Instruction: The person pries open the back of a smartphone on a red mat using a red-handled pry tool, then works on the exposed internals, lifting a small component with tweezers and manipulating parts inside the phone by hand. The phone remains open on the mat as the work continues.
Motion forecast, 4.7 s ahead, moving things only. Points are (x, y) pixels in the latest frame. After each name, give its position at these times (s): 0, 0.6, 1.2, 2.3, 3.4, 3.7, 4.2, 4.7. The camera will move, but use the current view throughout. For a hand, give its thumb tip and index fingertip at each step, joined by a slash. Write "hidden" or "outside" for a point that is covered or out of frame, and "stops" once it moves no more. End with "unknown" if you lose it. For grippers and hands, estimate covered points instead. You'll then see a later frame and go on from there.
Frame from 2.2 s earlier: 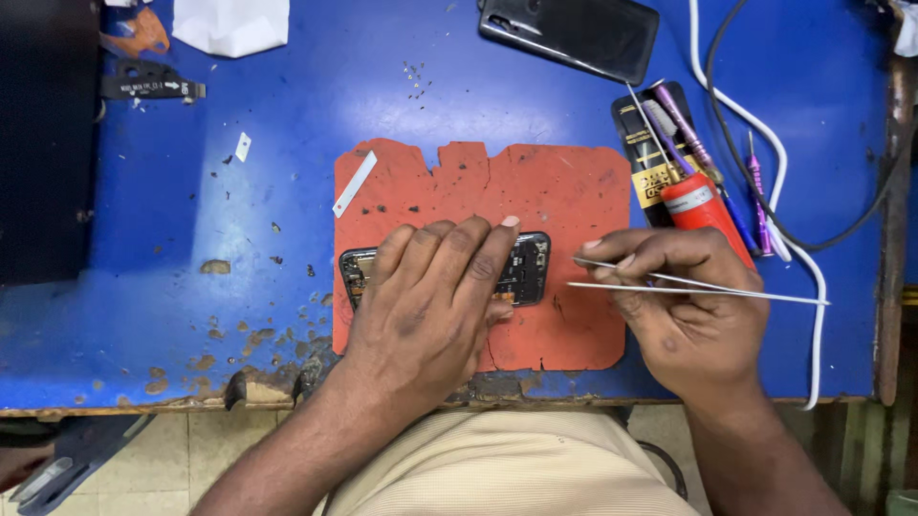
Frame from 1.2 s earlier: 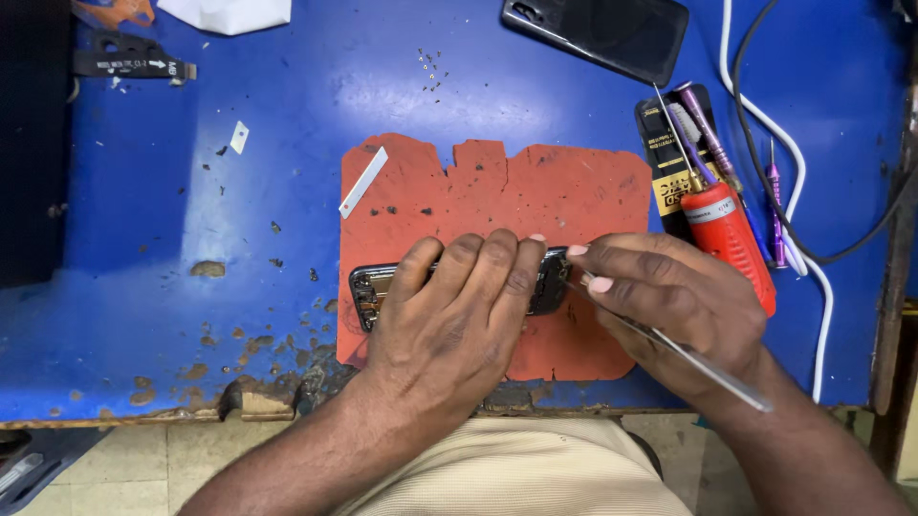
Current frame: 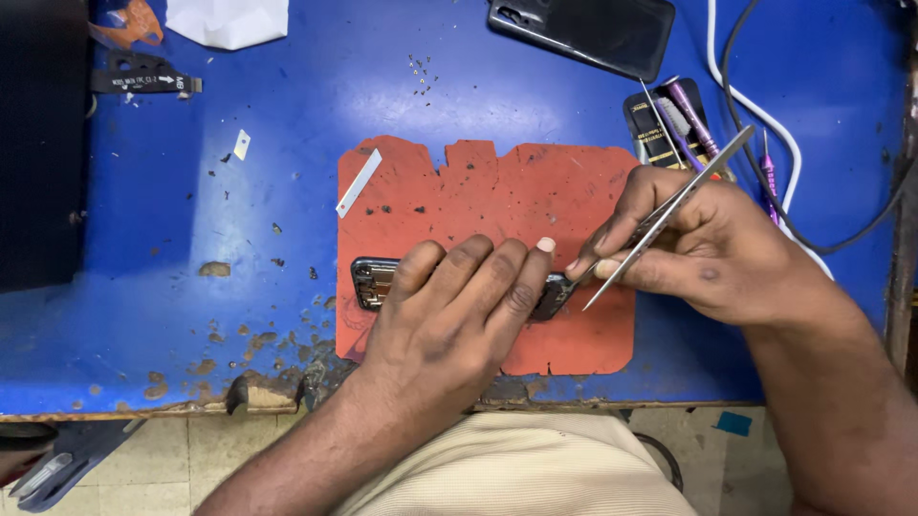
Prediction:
metal tweezers: (667, 212) (699, 301) (633, 377) (690, 317) (696, 285) (681, 264) (662, 256) (668, 305)
left hand: (506, 305)/(535, 244) (502, 304)/(532, 237) (504, 307)/(531, 240) (506, 308)/(534, 258) (516, 315)/(538, 277) (523, 314)/(545, 275) (508, 306)/(548, 267) (503, 308)/(546, 267)
right hand: (614, 265)/(620, 251) (609, 291)/(630, 277) (570, 311)/(597, 296) (603, 297)/(629, 284) (617, 294)/(630, 278) (616, 281)/(623, 268) (606, 273)/(615, 260) (603, 303)/(617, 289)

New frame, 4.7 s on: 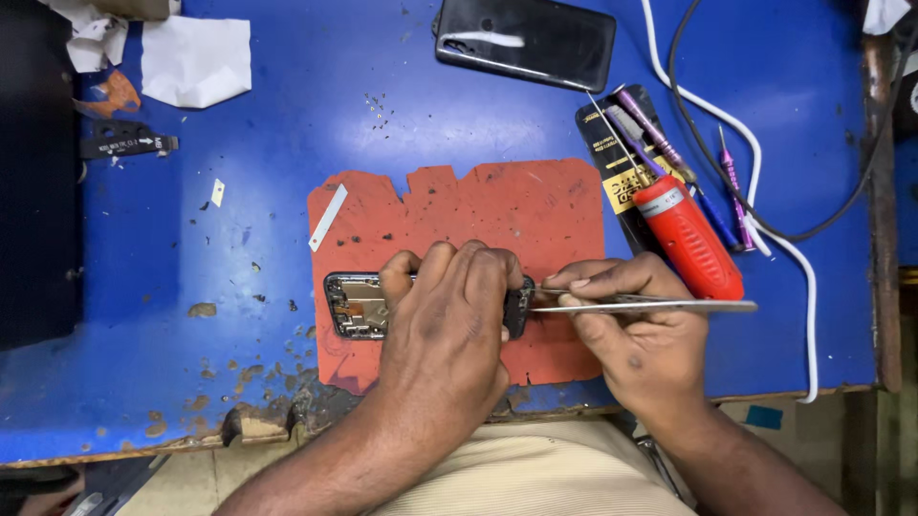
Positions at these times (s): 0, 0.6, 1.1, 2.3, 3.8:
metal tweezers: (641, 305) (603, 381) (622, 277) (606, 244) (604, 387)
left hand: (479, 322)/(512, 280) (481, 323)/(509, 280) (480, 324)/(510, 285) (478, 327)/(510, 289) (499, 349)/(472, 268)
right hand: (579, 309)/(590, 294) (546, 327)/(566, 314) (575, 290)/(578, 280) (569, 276)/(566, 265) (548, 353)/(558, 344)

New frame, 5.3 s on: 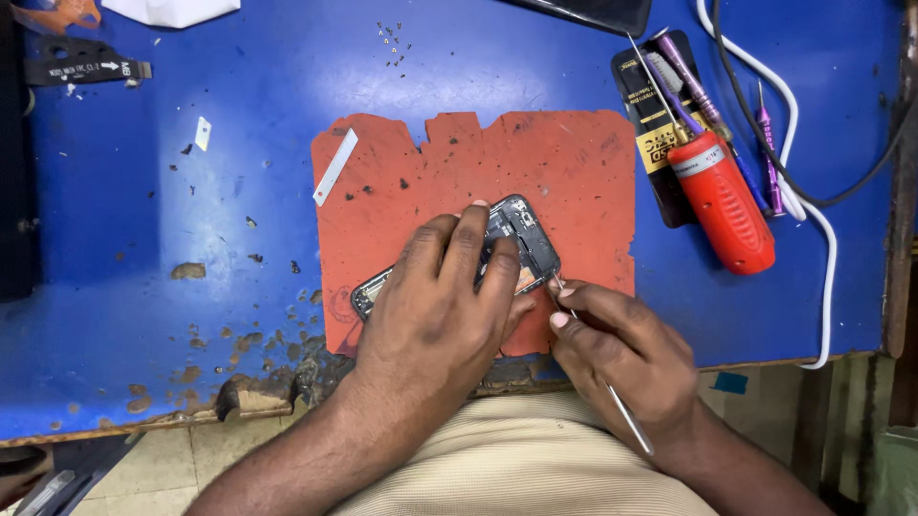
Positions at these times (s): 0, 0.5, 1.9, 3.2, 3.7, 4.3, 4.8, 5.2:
metal tweezers: (605, 376) (590, 368) (569, 370) (567, 301) (576, 300) (575, 279) (543, 313) (578, 286)
left hand: (524, 305)/(498, 243) (523, 303)/(509, 247) (489, 320)/(523, 258) (505, 318)/(513, 252) (505, 318)/(514, 254) (503, 318)/(512, 253) (495, 333)/(511, 253) (505, 317)/(511, 256)
right hand: (558, 323)/(564, 318) (568, 314)/(572, 308) (546, 332)/(550, 317) (548, 284)/(554, 263) (550, 280)/(561, 265) (548, 270)/(560, 230) (541, 287)/(547, 254) (559, 257)/(569, 235)

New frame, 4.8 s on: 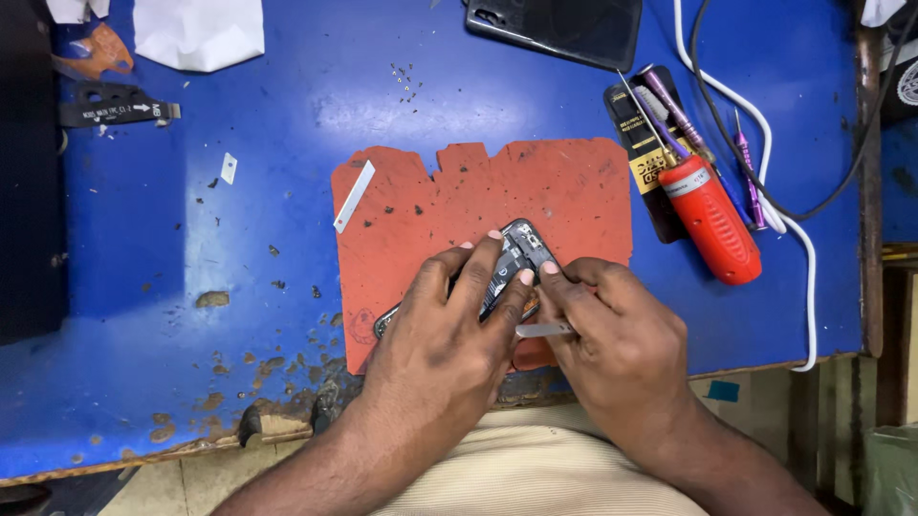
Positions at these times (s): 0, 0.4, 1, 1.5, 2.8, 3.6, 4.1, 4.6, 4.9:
opened black smartphone: (469, 295) (469, 293) (471, 295) (470, 294) (437, 292) (475, 206) (496, 177) (512, 184) (510, 183)
metal tweezers: (545, 328) (578, 301) (614, 253) (650, 225) (657, 261) (631, 260) stops
small black phone speaker cover: (535, 248) (543, 250) (558, 236) (563, 229) (585, 231) stops
red-handled tool with thin metal rod: (704, 208) (704, 208) (704, 208) (704, 208) (704, 208) (778, 202) (674, 308) (665, 298) (661, 300)
left hand: (502, 350)/(515, 271) (511, 333)/(515, 274) (515, 337)/(516, 275) (503, 340)/(511, 279) (423, 359)/(433, 250) (477, 248)/(439, 114) (503, 204)/(494, 95) (512, 222)/(479, 101) (515, 219)/(489, 106)
right hand: (544, 303)/(549, 271) (560, 273)/(570, 253) (589, 251)/(583, 224) (599, 225)/(587, 209) (634, 261)/(645, 236) (718, 209)/(786, 146) (647, 311)/(669, 273) (652, 300)/(665, 275) (650, 305)/(663, 278)

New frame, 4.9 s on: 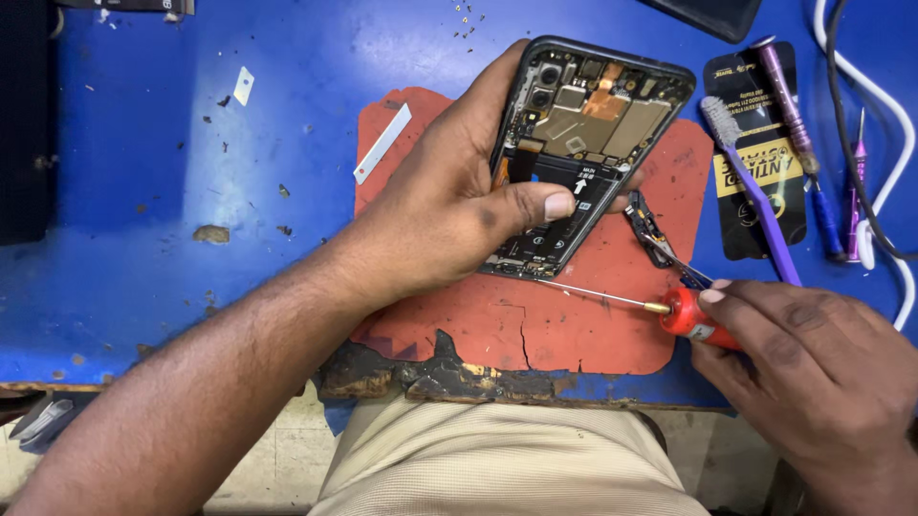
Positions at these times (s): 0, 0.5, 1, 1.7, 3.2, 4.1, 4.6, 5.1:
opened black smartphone: (572, 158) (573, 159) (571, 157) (546, 144) (541, 146) (532, 148) stops
red-handled tool with thin metal rod: (717, 324) (710, 325) (710, 322) (699, 329) (720, 319) (707, 333) (699, 337) (698, 335)
left hand: (569, 201)/(566, 58) (564, 204)/(575, 62) (566, 205)/(562, 49) (544, 175)/(542, 28) (545, 171)/(542, 25) (536, 166)/(530, 32) (533, 166)/(528, 37) (534, 173)/(530, 37)
right hand: (696, 322)/(723, 297) (696, 324)/(712, 301) (687, 324)/(713, 296) (691, 324)/(705, 298) (702, 327)/(725, 287) (695, 337)/(711, 299) (677, 345)/(705, 301) (669, 338)/(698, 292)

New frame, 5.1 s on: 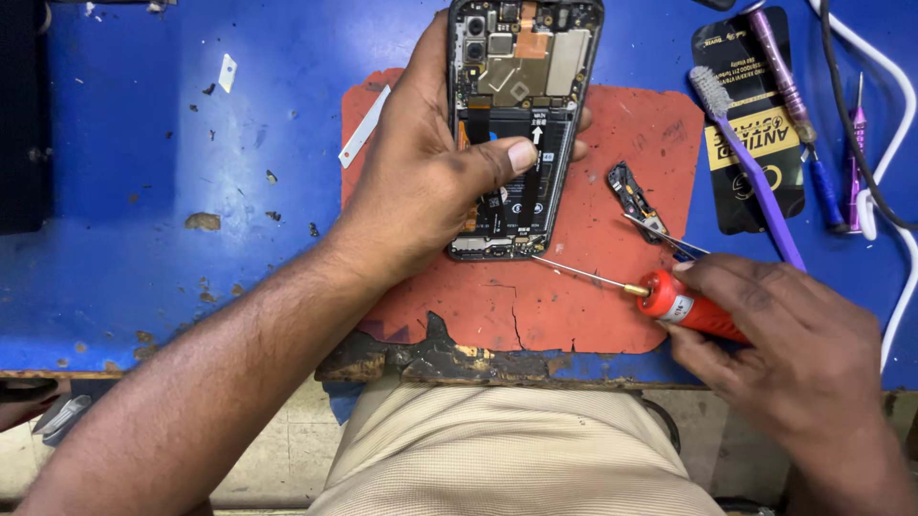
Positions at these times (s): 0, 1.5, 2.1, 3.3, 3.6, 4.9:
opened black smartphone: (516, 126) (508, 137) (449, 303) (449, 310) (446, 309) (416, 232)
metal tweezers: (676, 244) (681, 250) (677, 304) (662, 265) (659, 266) (714, 397)
red-handled tool with thin metal rod: (691, 310) (766, 197) stops
left hand: (522, 152)/(512, 13) (519, 159)/(483, 5) (495, 312)/(407, 240) (496, 316)/(445, 255) (496, 315)/(427, 251) (441, 266)/(328, 124)
right hand: (667, 318)/(694, 269) (699, 269)/(715, 237) (606, 297)/(632, 277) (596, 289)/(632, 264) (600, 294)/(632, 266) (636, 383)/(653, 385)

